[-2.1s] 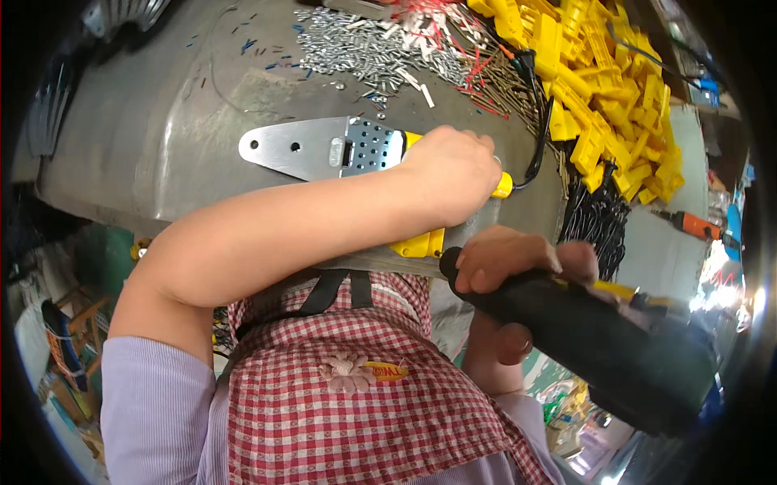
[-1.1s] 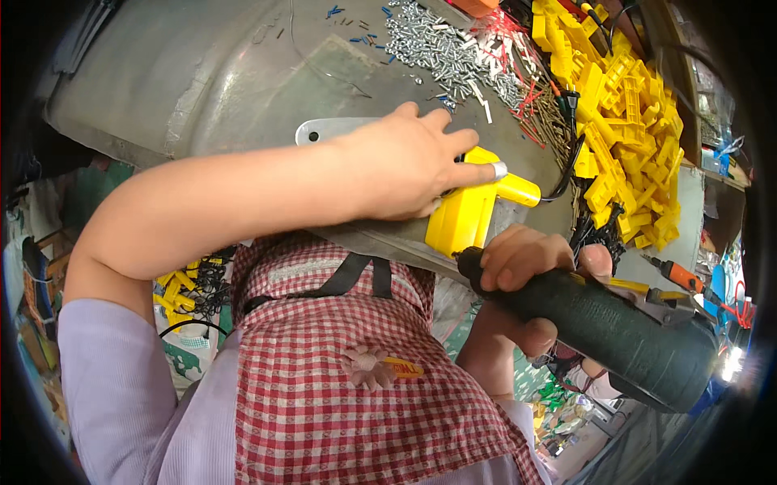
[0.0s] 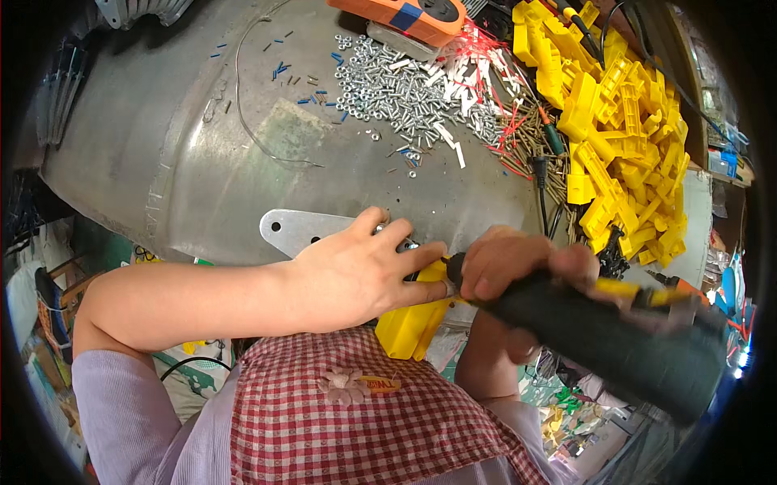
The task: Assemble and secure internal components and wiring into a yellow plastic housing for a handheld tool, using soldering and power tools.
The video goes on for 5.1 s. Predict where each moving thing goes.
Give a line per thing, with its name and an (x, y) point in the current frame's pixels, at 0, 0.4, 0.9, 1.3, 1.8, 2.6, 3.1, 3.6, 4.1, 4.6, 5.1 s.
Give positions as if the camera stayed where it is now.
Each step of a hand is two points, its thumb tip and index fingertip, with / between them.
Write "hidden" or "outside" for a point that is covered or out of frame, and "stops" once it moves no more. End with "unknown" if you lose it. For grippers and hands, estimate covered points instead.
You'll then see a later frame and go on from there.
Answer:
dark green electric screwdriver: (589, 330) (590, 320) (543, 296) (536, 297) (540, 294) (537, 287) (536, 291) (531, 298) stops
left hand: (392, 295)/(434, 289) (377, 291)/(423, 265) (370, 293)/(395, 218) (360, 283)/(399, 221) (362, 283)/(403, 221) (370, 221)/(375, 165) (359, 229)/(371, 217) (365, 252)/(369, 247) (359, 268)/(391, 245) (353, 263)/(367, 251) (347, 253)/(354, 247)
right hand: (498, 385)/(572, 248) (593, 338)/(629, 240) (589, 303)/(583, 275) (584, 305)/(579, 275) (585, 295)/(580, 267) (579, 290)/(573, 261) (581, 296)/(577, 265) (576, 309)/(574, 280) (579, 297)/(575, 265) stops

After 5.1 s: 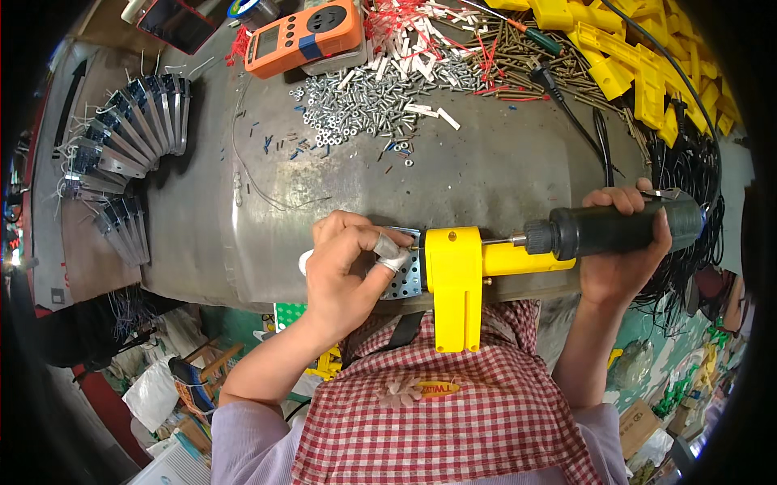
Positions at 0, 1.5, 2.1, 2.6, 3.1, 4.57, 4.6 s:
yellow welding tool with metal plate and cord: (453, 259) (471, 241) (471, 242) (471, 242) (471, 241) (457, 231) (448, 232)
dark green electric screwdriver: (607, 229) (639, 240) (623, 252) (621, 251) (619, 255) (698, 168) (698, 168)
left hand: (389, 259)/(385, 252) (424, 261)/(411, 191) (425, 237)/(417, 180) (382, 186)/(389, 178) (407, 273)/(405, 267) (369, 263)/(358, 241) (360, 257)/(346, 237)
right hand: (664, 215)/(647, 179) (686, 234)/(674, 191) (673, 252)/(662, 199) (675, 247)/(659, 193) (673, 252)/(661, 209) (551, 75)/(557, 63) (545, 64)/(551, 52)

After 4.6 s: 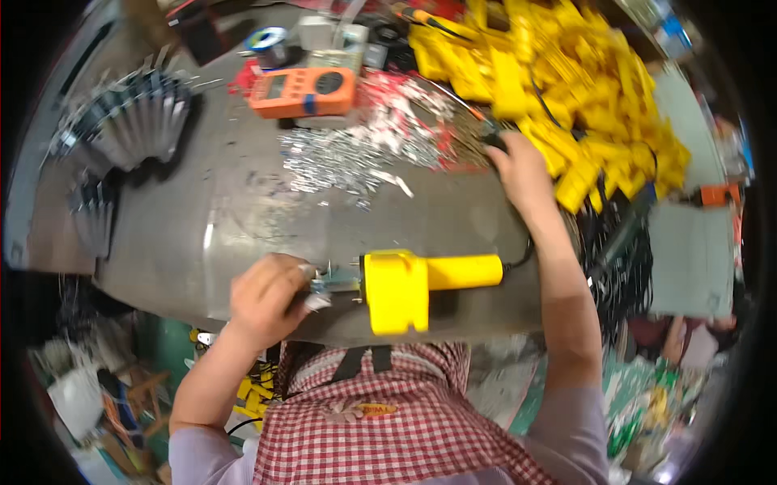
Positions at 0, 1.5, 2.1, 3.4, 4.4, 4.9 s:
yellow welding tool with metal plate and cord: (393, 276) (227, 209) (227, 209) (227, 209) (214, 220) (230, 371)
left hand: (314, 293)/(308, 272) (275, 353)/(269, 336) (212, 332)/(208, 323) (306, 225)/(299, 184) (296, 187)/(291, 136) (112, 328)/(108, 305)
right hand: (491, 149)/(498, 139) (281, 347)/(276, 341) (253, 176)/(256, 168) (328, 72)/(335, 68) (342, 11)/(342, 5) (411, 72)/(419, 76)

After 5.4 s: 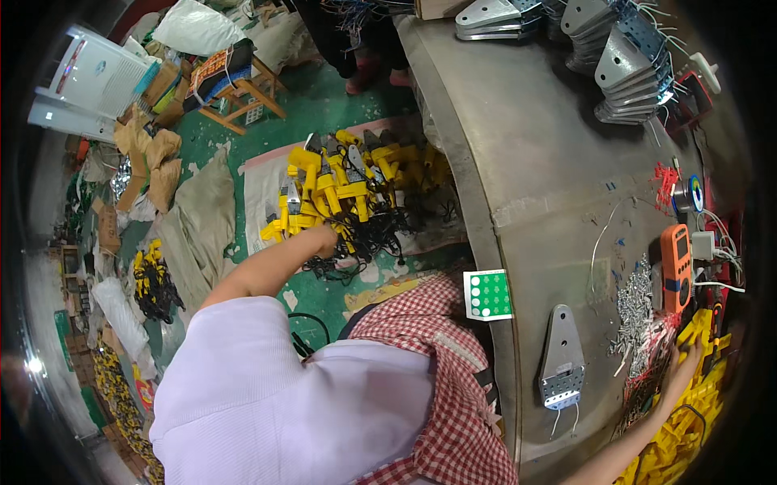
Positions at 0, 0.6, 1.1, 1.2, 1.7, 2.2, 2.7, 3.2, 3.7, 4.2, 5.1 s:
metal heating plate with white wires: (562, 360) (547, 341) (562, 355) (567, 340) (553, 360) (582, 396) stops
yellow plastic housing with handle: hidden hidden hidden hidden (667, 406) (657, 407) (625, 318) (630, 335) (629, 359) (630, 362) (618, 391)
long brass screw: hidden hidden hidden hidden hidden hidden hidden hidden (628, 403) (617, 401) (595, 421)
left hand: (326, 248)/(328, 243) (527, 400)/(567, 390) (548, 407)/(568, 405) (543, 401)/(597, 388) (534, 405)/(576, 395) (581, 425)/(626, 386) (618, 333)/(624, 314) (613, 354)/(627, 316) (615, 378)/(625, 346) (614, 382)/(629, 350) (604, 402)/(623, 373)
right hand: (681, 350)/(693, 341) (554, 423)/(589, 420) (541, 424)/(577, 425) (543, 415)/(583, 416) (642, 428)/(647, 429) (620, 418)/(651, 420) (624, 399)/(625, 397) (633, 395)/(635, 394) (630, 410)/(639, 402) (616, 412)/(619, 418) (607, 437)/(623, 419)

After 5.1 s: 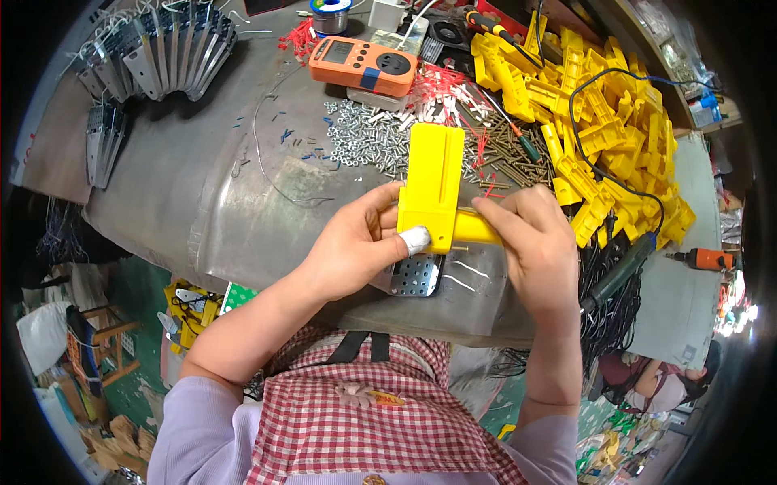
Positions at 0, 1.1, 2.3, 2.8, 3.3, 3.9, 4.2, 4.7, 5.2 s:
dark green electric screwdriver: (620, 272) (620, 272) (620, 272) (620, 272) (620, 272) (635, 275) (578, 274) (559, 291) (560, 290)
metal heating plate with white wires: (398, 274) (398, 274) (398, 274) (354, 251) (358, 252) (351, 249) (336, 255) stops
black plastic ring: (439, 274) (439, 274) (439, 274) (438, 272) (437, 271) (418, 266) (418, 277) stops
yellow plastic housing with handle: (431, 209) (410, 174) (447, 171) (461, 263) (465, 259) (445, 261) (445, 268) stops
long brass screw: hidden (517, 192) (467, 205) hidden hidden hidden hidden hidden hidden
left hand: (427, 236)/(427, 187) (416, 216)/(407, 164) (425, 225)/(413, 159) (428, 302)/(445, 242) (424, 297)/(442, 239) (407, 293)/(423, 238) (402, 302)/(420, 246) stops
right hand: (502, 234)/(488, 206) (516, 197)/(534, 181) (468, 211)/(464, 191) (480, 302)/(476, 268) (502, 298)/(490, 259) (612, 272)/(635, 273) (606, 273)/(598, 250) (598, 292)/(588, 266) (600, 291)/(590, 264)

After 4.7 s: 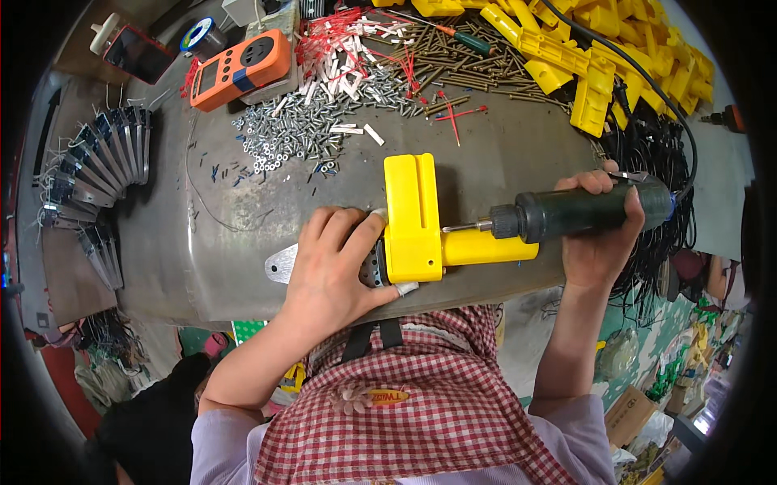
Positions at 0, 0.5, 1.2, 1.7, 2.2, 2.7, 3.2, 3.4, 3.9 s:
dark green electric screwdriver: (580, 210) (582, 208) (568, 203) stops
metal heating plate with white wires: (297, 263) (299, 263) (337, 258) (337, 258) (343, 261) (352, 262) (346, 260) (348, 263) (352, 260)
black plastic ring: (384, 257) (387, 257) (389, 252) (389, 252) (386, 252) (389, 252) (389, 250) (397, 251) (397, 250)
left hand: (393, 283)/(377, 220) (397, 282)/(382, 218) (332, 186)/(318, 168) (318, 196)/(322, 168) (350, 252)/(347, 238) (344, 247)/(349, 235) (362, 249)/(355, 225) (364, 250)/(363, 226) (363, 248)/(364, 231)
right hand: (635, 196)/(612, 161) (638, 193)/(614, 159) (623, 184)/(602, 149) (626, 187)/(603, 151) (625, 188)/(601, 153) (623, 193)/(605, 162) (623, 183)/(601, 155) (631, 184)/(608, 154) (628, 196)/(613, 161)

